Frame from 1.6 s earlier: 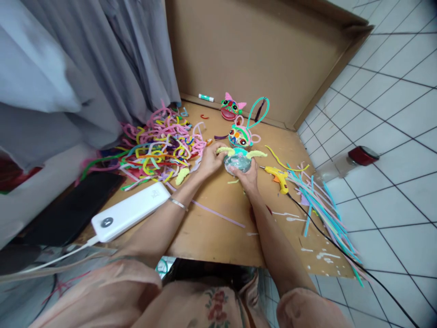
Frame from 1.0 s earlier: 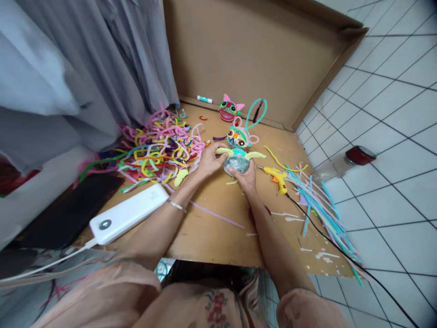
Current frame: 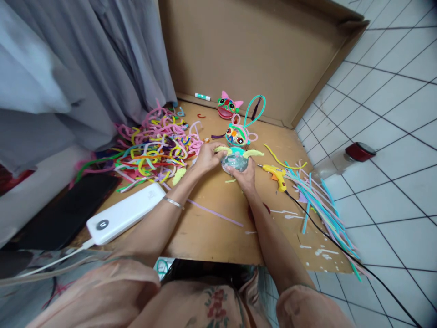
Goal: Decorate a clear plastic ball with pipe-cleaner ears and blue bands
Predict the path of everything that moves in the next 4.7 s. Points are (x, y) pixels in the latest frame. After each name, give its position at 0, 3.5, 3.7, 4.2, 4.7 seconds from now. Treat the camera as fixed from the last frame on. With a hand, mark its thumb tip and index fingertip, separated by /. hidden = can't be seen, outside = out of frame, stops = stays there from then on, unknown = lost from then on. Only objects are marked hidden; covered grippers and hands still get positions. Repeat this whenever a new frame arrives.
left hand: (226, 153)/(227, 151) (227, 152)/(221, 156) (226, 150)/(222, 155) (226, 149)/(220, 159) (225, 149)/(220, 159)
right hand: (227, 168)/(243, 156) (228, 163)/(237, 159) (228, 163)/(237, 159) (228, 164)/(237, 160) (262, 166)/(264, 162)

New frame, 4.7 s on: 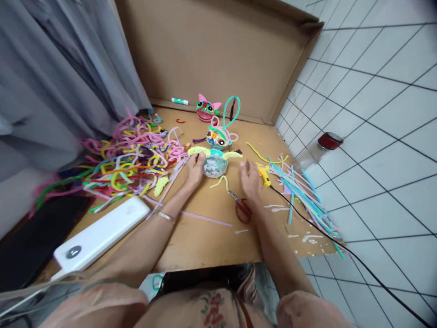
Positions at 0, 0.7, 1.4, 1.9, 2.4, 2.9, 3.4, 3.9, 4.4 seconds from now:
yellow hot glue gun: (264, 172) (259, 168) (235, 151) (233, 151) (232, 152) (232, 151) (231, 151) (237, 151) (262, 162)
left hand: (205, 152)/(202, 163) (205, 152)/(205, 162) (206, 154)/(209, 162) (205, 153)/(210, 160) (206, 153)/(207, 163) (206, 153)/(209, 162) stops
right hand: (245, 164)/(247, 160) (258, 171)/(265, 174) (240, 159)/(247, 155) (238, 159)/(245, 155) (237, 160)/(244, 155) (238, 160)/(244, 155) (238, 160)/(243, 155) (241, 159)/(249, 156) (261, 167)/(270, 166)

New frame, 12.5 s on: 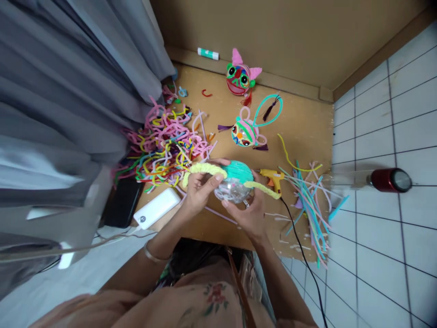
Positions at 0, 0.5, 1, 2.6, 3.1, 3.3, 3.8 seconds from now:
clear plastic ball with blue bands: (234, 183) (241, 196) (264, 216) (287, 267) (283, 247) (291, 263) (255, 235)
pale yellow pipe-cleaner ear: (206, 168) (207, 169) (214, 181) hidden (231, 213) (235, 196) (230, 190)
left hand: (221, 176)/(225, 170) (225, 183)/(231, 173) (246, 207)/(248, 191) unknown

